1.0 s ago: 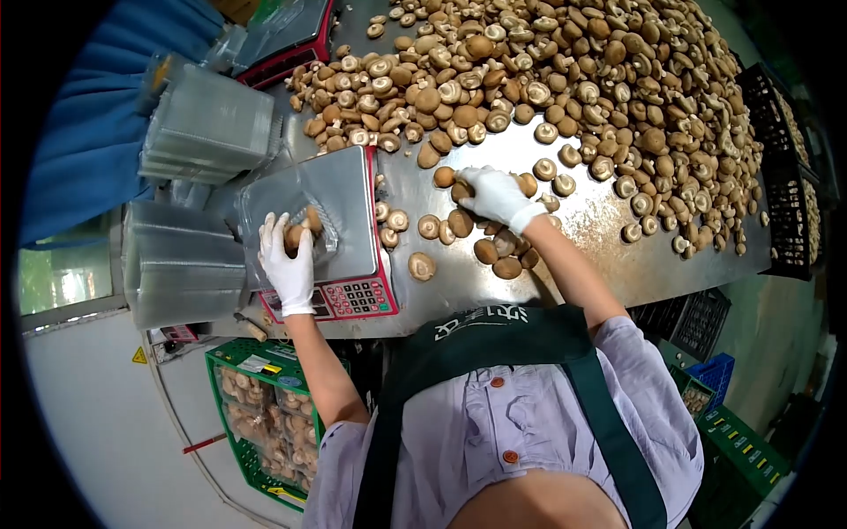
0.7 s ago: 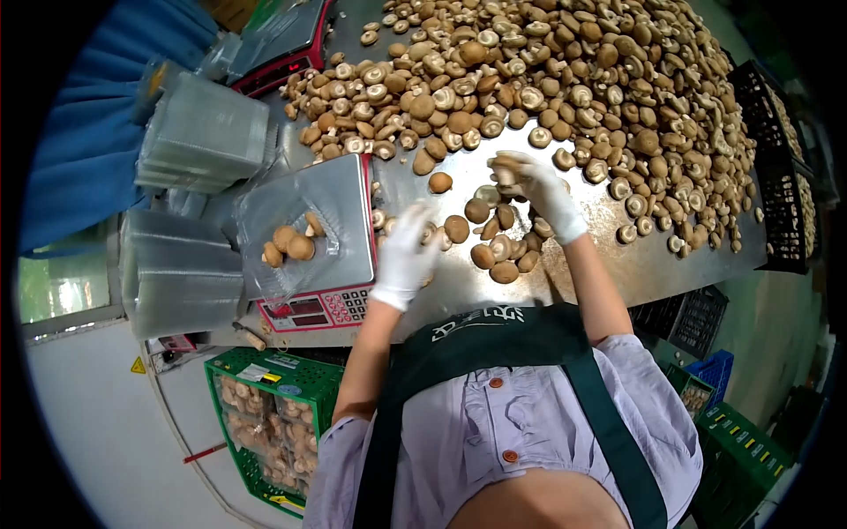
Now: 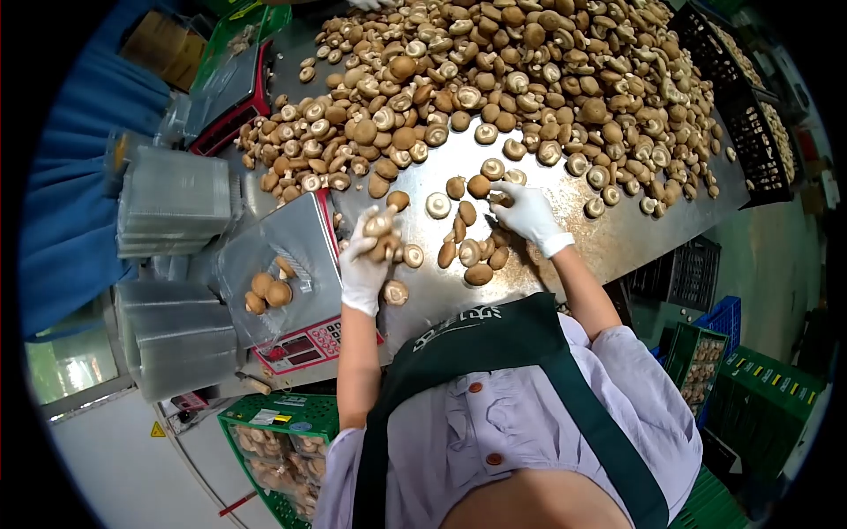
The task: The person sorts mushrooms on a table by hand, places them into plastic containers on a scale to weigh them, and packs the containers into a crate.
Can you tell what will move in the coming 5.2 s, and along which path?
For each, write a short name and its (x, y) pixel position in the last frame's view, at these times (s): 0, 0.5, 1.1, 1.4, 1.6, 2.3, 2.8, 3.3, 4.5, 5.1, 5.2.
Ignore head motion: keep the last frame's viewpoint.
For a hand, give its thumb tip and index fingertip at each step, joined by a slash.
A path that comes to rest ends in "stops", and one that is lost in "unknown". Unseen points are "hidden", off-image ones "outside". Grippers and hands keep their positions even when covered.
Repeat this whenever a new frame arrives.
handful of shiitake mushrooms: (380, 234) (415, 275) (430, 245) (422, 249) (419, 249) (397, 242) (317, 287) (275, 290) (275, 276) (273, 295) (273, 295)
large brown mushroom: (384, 250) (412, 294) (427, 283) (432, 285) (434, 287) (422, 268) (463, 267) (535, 246) hidden (530, 183) (539, 189)
mushroom with pale underside: (468, 251) (470, 252) (472, 222) (443, 236) (440, 235) (405, 228) (327, 291) hidden hidden hidden hidden
left hand: (373, 236)/(379, 209) (407, 260)/(422, 261) (418, 241)/(441, 230) (406, 240)/(445, 233) (415, 247)/(438, 231) (374, 244)/(411, 222) (288, 288)/(299, 271) (273, 295)/(258, 275) (279, 291)/(272, 279) (449, 233)/(448, 208) (479, 216)/(479, 188)
right hand: (494, 206)/(494, 187) (481, 247)/(481, 233) (481, 223)/(475, 208) (456, 236)/(450, 214) (457, 242)/(435, 213) (433, 281)/(436, 258) (482, 274)/(473, 259) (553, 260)/(547, 247) (583, 182)/(590, 172) (537, 183)/(527, 175) (550, 188)/(537, 184)

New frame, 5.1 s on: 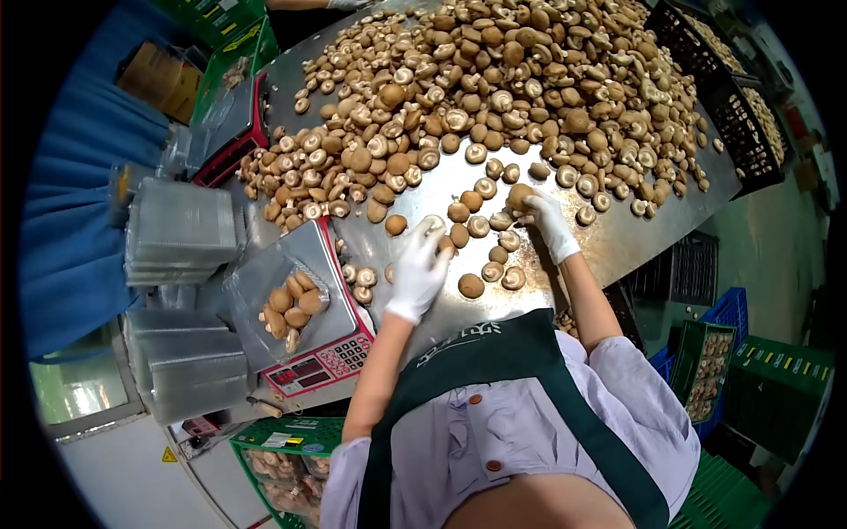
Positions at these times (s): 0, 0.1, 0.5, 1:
cluster of small brown mushrooms: (458, 225) (465, 213) (474, 198) (444, 264)
left hand: (445, 251)/(443, 228) (473, 233)/(471, 206) (488, 222)/(484, 199) (451, 277)/(446, 257)
right hand: (526, 197)/(517, 190) (540, 200)/(527, 198) (549, 191)/(531, 192) (471, 146)/(474, 137)

